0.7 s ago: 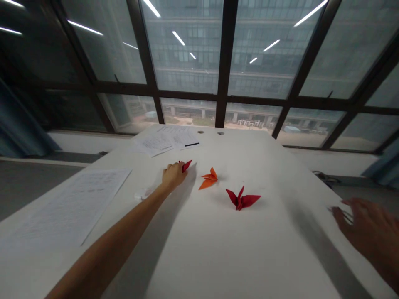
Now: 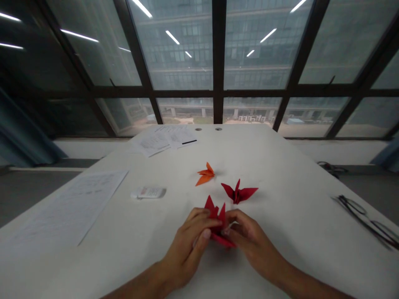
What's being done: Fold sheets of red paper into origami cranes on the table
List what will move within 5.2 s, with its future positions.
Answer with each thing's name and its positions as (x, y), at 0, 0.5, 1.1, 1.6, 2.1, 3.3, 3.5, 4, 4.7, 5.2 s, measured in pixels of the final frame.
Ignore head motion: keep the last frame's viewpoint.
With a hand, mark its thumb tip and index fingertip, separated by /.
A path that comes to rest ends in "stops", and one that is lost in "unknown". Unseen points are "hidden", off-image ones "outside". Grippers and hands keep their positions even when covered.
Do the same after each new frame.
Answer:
red origami crane: (218, 224) (215, 224) (221, 225) (219, 222) (222, 228) (219, 223) (221, 225) (226, 222) (225, 226) (225, 231)
left hand: (211, 233)/(223, 224) (214, 231)/(215, 213) (218, 223)/(214, 212) (226, 242)/(220, 229) (225, 241)/(221, 236) (216, 222)/(215, 227) (219, 226)/(216, 231) (219, 225)/(215, 230) (223, 235)/(221, 218) (220, 234)/(218, 213)
right hand: (223, 226)/(223, 224) (224, 231)/(222, 219) (224, 227)/(226, 229) (224, 229)/(228, 230) (223, 235)/(228, 233) (228, 225)/(227, 237) (226, 229)/(225, 239) (225, 232)/(229, 235) (229, 226)/(232, 217) (233, 230)/(236, 211)

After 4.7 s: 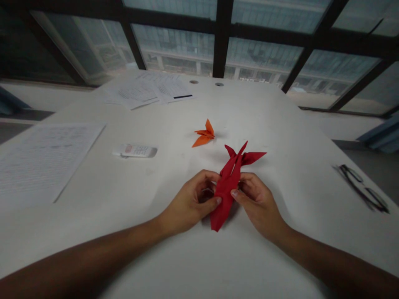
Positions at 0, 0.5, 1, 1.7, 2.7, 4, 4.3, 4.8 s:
red origami crane: (226, 190) (226, 195) (221, 204) (226, 199) (227, 194) (221, 190) (222, 189) (226, 186)
left hand: (224, 199)/(222, 183) (221, 197)/(219, 177) (215, 195)/(219, 189) (216, 199)/(229, 189) (222, 196)/(221, 190) (222, 195)/(223, 196) (222, 195)/(220, 196) (222, 194)/(218, 194)
right hand: (232, 190)/(234, 182) (236, 194)/(240, 176) (234, 204)/(232, 203) (229, 200)/(224, 176) (227, 187)/(229, 191) (224, 193)/(226, 197) (226, 192)/(230, 190) (230, 190)/(233, 187)

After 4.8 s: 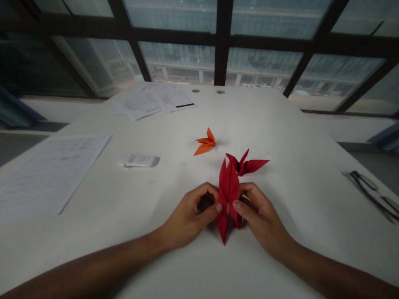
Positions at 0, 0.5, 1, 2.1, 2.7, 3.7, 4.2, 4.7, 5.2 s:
red origami crane: (228, 197) (219, 192) (219, 191) (222, 188) (225, 208) (224, 207) (222, 213) (218, 219) (222, 211)
left hand: (225, 205)/(220, 205) (217, 195)/(213, 195) (219, 198)/(215, 196) (218, 195)/(215, 199) (223, 219)/(221, 183) (217, 194)/(207, 201) (218, 199)/(207, 203) (218, 197)/(207, 200) (220, 196)/(210, 201)
right hand: (233, 202)/(235, 198) (222, 218)/(228, 217) (223, 221)/(228, 215) (227, 210)/(229, 216) (230, 203)/(228, 210) (232, 206)/(231, 207) (232, 206)/(233, 213) (238, 207)/(232, 198) (233, 208)/(238, 204)

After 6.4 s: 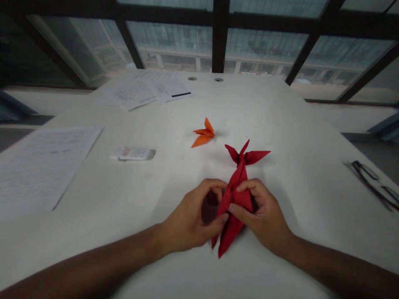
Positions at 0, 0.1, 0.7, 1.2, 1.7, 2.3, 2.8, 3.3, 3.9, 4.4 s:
red origami crane: (233, 205) (233, 205) (222, 192) (222, 192) (226, 188) (229, 189) (228, 192) (226, 191) (228, 183) (226, 184)
left hand: (227, 216)/(228, 189) (223, 209)/(226, 185) (217, 187)/(218, 185) (222, 191)/(217, 190) (219, 189)/(216, 194) (223, 201)/(221, 200) (220, 202)/(220, 202) (217, 184)/(219, 195) (215, 192)/(220, 189) (218, 188)/(211, 185)
right hand: (230, 205)/(239, 193) (231, 204)/(238, 187) (234, 194)/(233, 179) (235, 195)/(234, 187) (234, 193)/(234, 187) (233, 195)/(241, 195) (232, 200)/(237, 188) (233, 198)/(240, 184) (236, 192)/(239, 166) (238, 190)/(235, 179)

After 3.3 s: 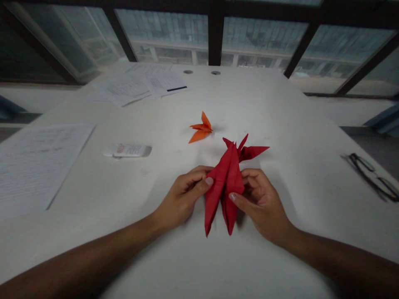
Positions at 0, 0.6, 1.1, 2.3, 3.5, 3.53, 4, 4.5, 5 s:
red origami crane: (224, 186) (226, 179) (224, 179) (224, 182) (225, 186) (225, 186) (228, 196) (228, 192) (225, 199)
left hand: (214, 179)/(217, 190) (213, 187)/(217, 185) (216, 184)/(209, 180) (214, 184)/(218, 161) (207, 185)/(208, 183) (207, 186)/(208, 182) (210, 188)/(215, 180) (220, 195)/(214, 167) (223, 200)/(217, 195)
right hand: (231, 193)/(238, 178) (234, 187)/(237, 161) (236, 184)/(233, 174) (233, 194)/(235, 184) (237, 195)/(235, 193) (238, 196)/(236, 195) (240, 204)/(234, 200) (241, 198)/(232, 196) (235, 204)/(230, 205)

